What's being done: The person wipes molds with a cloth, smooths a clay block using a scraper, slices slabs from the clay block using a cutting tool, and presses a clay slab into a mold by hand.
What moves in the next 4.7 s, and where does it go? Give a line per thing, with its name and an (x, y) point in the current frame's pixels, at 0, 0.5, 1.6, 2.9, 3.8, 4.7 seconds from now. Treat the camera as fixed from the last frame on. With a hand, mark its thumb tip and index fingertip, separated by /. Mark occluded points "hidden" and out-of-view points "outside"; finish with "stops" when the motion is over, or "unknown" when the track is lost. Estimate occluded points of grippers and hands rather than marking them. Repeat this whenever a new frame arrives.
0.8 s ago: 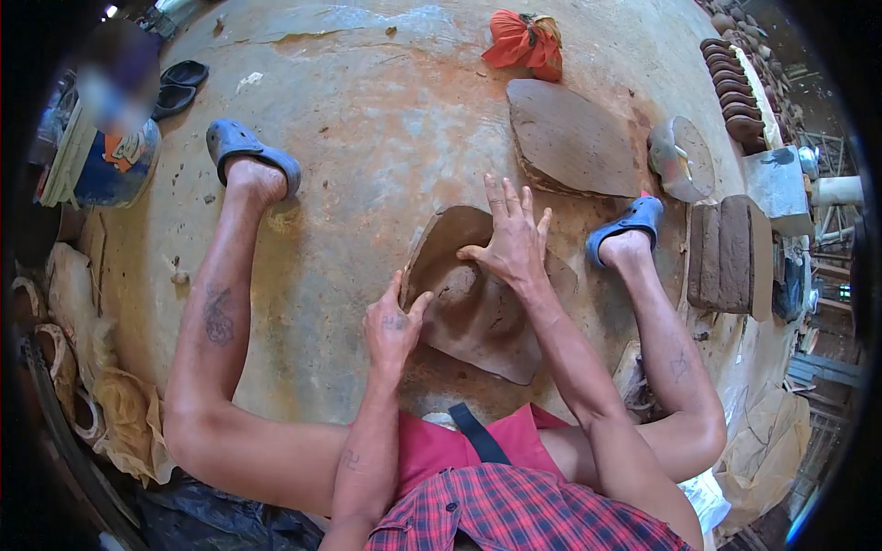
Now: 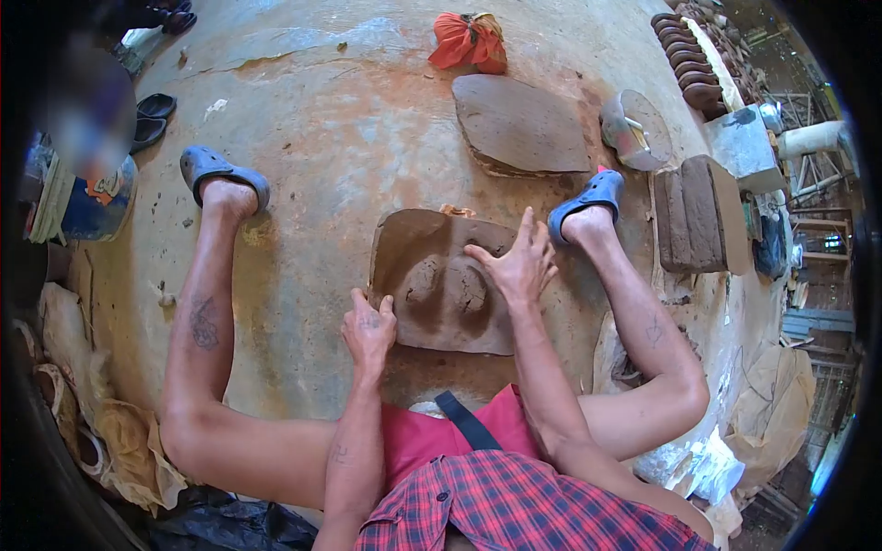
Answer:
clay slab on a mold: (445, 282) (445, 282) (451, 280) (457, 264) (459, 268) (465, 268)
left hand: (387, 299)/(362, 295) (395, 309)/(368, 308) (401, 311)/(376, 311) (420, 312)/(394, 317) stops
right hand: (469, 251)/(530, 210) (457, 244)/(520, 202) (490, 259)/(535, 258) (510, 257)/(537, 268) (510, 282)/(539, 275) (495, 308)/(561, 280)

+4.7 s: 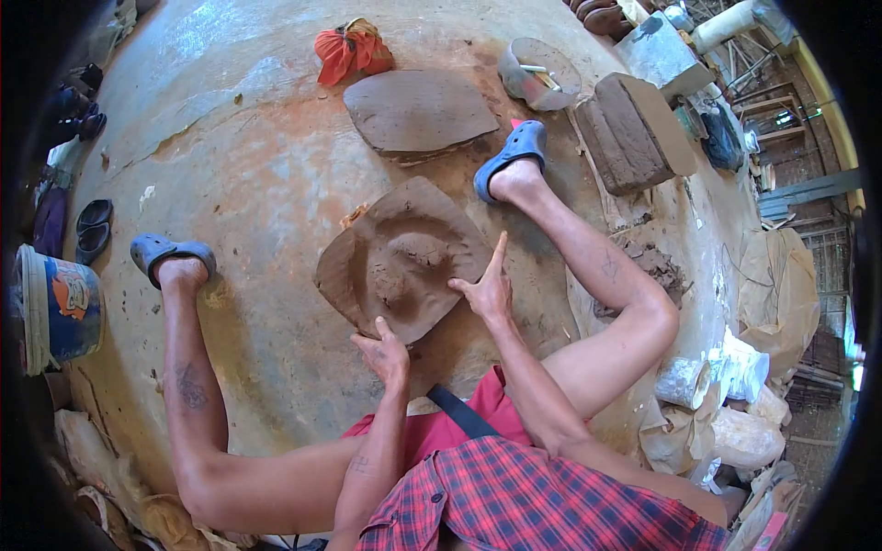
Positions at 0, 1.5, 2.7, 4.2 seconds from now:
left hand: (377, 318)/(360, 332) (339, 284)/(323, 293) (327, 299)/(332, 291) (334, 300)/(342, 289)
right hand: (446, 289)/(502, 240) (464, 332)/(446, 293) (359, 297)/(376, 253) (413, 332)/(383, 290)

